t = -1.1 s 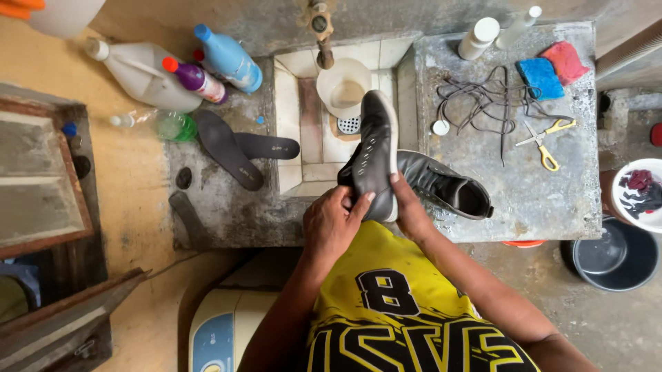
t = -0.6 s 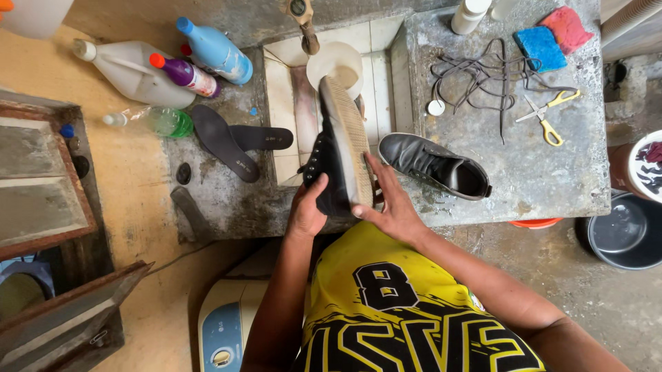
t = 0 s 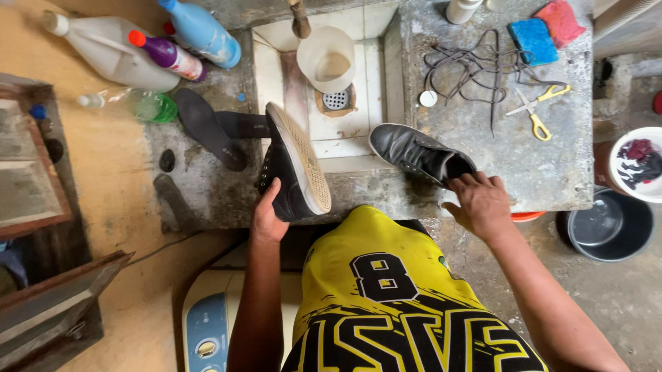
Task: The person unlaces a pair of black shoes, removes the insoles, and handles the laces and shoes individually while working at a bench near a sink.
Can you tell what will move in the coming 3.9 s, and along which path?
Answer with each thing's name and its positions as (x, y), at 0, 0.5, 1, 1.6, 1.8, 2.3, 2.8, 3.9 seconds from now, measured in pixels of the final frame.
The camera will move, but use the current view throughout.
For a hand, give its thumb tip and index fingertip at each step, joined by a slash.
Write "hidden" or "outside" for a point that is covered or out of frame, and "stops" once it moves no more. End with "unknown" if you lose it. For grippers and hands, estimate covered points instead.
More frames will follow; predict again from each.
black leather shoe: (294, 165) (270, 169) (267, 180) (258, 184) (261, 183) stops
black leather shoe: (424, 156) (489, 160) (473, 158) stops
bunch of dark shoelaces: (478, 70) (478, 70) (478, 70) (475, 72) (474, 83) (481, 87) (483, 61) (185, 151)
left hand: (276, 181)/(284, 166) (285, 200)/(276, 191) (295, 203)/(286, 211) (284, 202)/(273, 201) (286, 200)/(273, 196) (292, 196)/(275, 186) (292, 197)/(283, 202) (289, 197)/(278, 204)
right hand: (444, 201)/(453, 185) (519, 196)/(526, 189) (491, 126)/(495, 119) (438, 92)/(434, 58) (455, 112)/(454, 74) (483, 103)/(483, 90) (500, 74)/(496, 60) (399, 100)/(407, 74)

